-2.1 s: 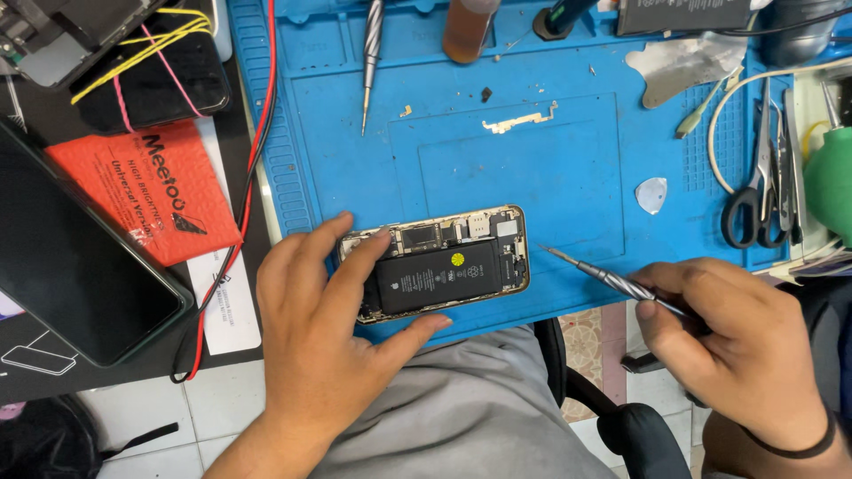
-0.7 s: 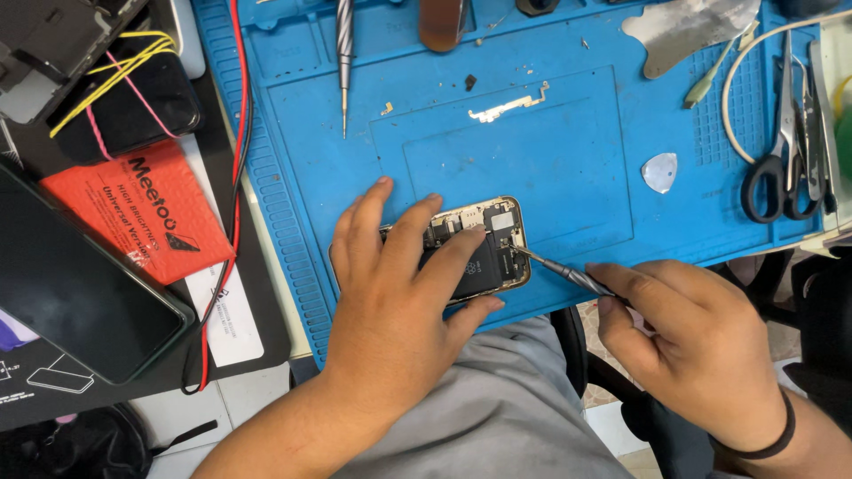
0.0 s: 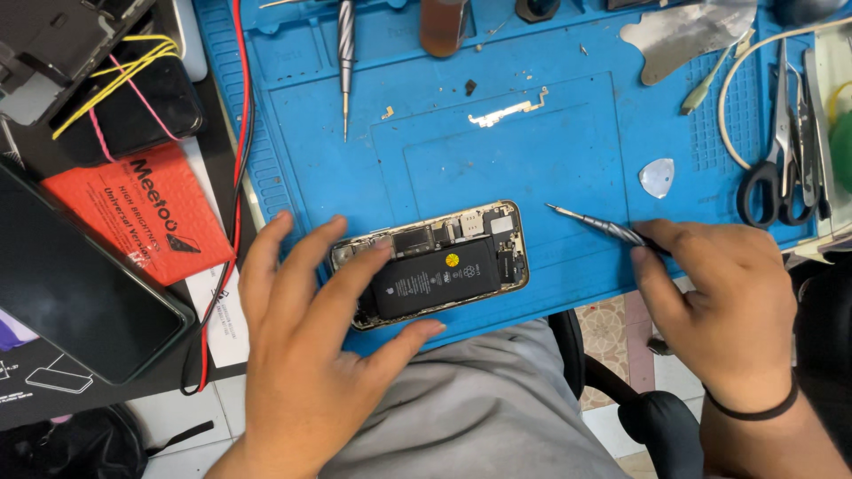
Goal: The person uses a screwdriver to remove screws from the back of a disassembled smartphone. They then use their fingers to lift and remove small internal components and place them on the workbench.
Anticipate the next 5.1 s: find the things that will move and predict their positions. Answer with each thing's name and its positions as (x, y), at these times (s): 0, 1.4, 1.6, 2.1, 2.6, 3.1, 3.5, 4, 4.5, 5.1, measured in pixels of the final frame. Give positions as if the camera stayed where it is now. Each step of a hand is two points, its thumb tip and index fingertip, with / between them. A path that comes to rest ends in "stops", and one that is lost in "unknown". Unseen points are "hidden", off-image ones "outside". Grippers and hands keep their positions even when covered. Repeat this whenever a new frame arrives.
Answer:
silver spiral-grip screwdriver: (618, 232) (604, 231) (604, 231) hidden hidden hidden hidden hidden (601, 222) (608, 224)
small rectangular metal phone component: (506, 263) (507, 259) (506, 258) (485, 186) (408, 130) (327, 157) (295, 151) (286, 150) stops
left hand: (431, 329)/(380, 249) (410, 332)/(330, 247) unknown
right hand: (640, 254)/(645, 233) (519, 273)/(520, 256) (517, 277)/(519, 257) (494, 193)/(492, 147) (419, 117)/(407, 76) (336, 136)/(310, 100) (294, 115)/(270, 85) (493, 200)/(492, 161) (603, 242)/(617, 211) (621, 242)/(635, 230)

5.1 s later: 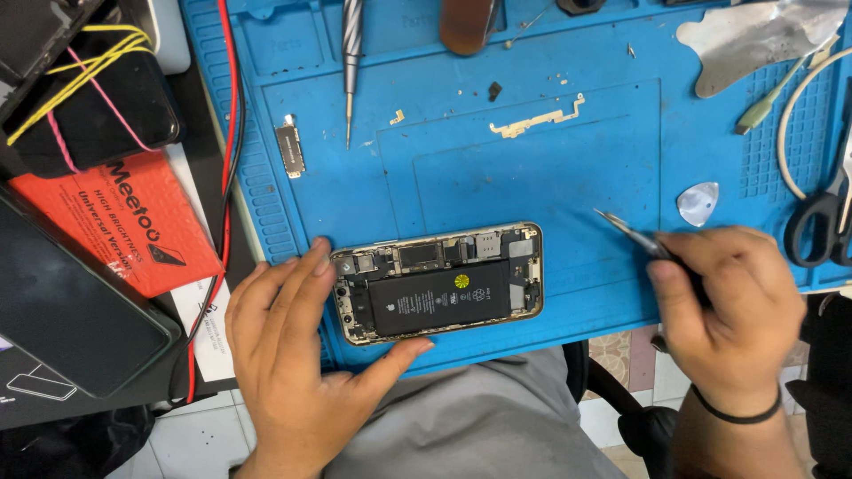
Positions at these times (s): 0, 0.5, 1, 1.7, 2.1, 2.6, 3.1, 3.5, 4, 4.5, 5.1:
silver spiral-grip screwdriver: (650, 246) (654, 297) (584, 296) (543, 291) (529, 292) (537, 288) (586, 283) (642, 302) (615, 298) (613, 293) (643, 250)
left hand: (421, 340)/(327, 265) (417, 340)/(323, 266) (414, 341)/(321, 264) (414, 339)/(318, 260) (413, 341)/(318, 261) (413, 340)/(319, 258) (412, 346)/(313, 262) (434, 379)/(379, 334) (491, 359)/(481, 313) (485, 339)/(488, 293) (399, 154)/(405, 35)
right hand: (660, 263)/(680, 252) (709, 340)/(705, 291) (626, 330)/(617, 294) (584, 345)/(578, 295) (602, 348)/(543, 276) (603, 344)/(563, 272) (657, 328)/(631, 289) (680, 301)/(679, 269) (649, 282)/(635, 270) (645, 280)/(637, 267) (661, 248)/(672, 244)

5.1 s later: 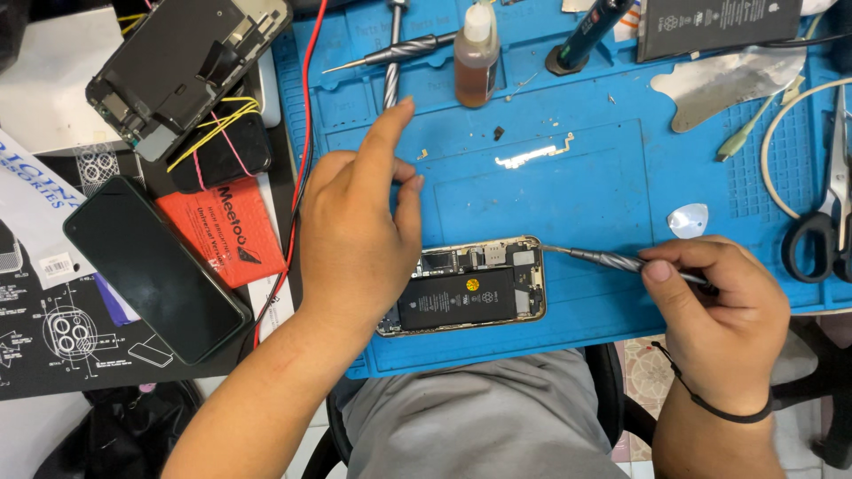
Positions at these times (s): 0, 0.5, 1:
left hand: (412, 184)/(408, 106) (318, 161)/(268, 88) (387, 172)/(391, 101)

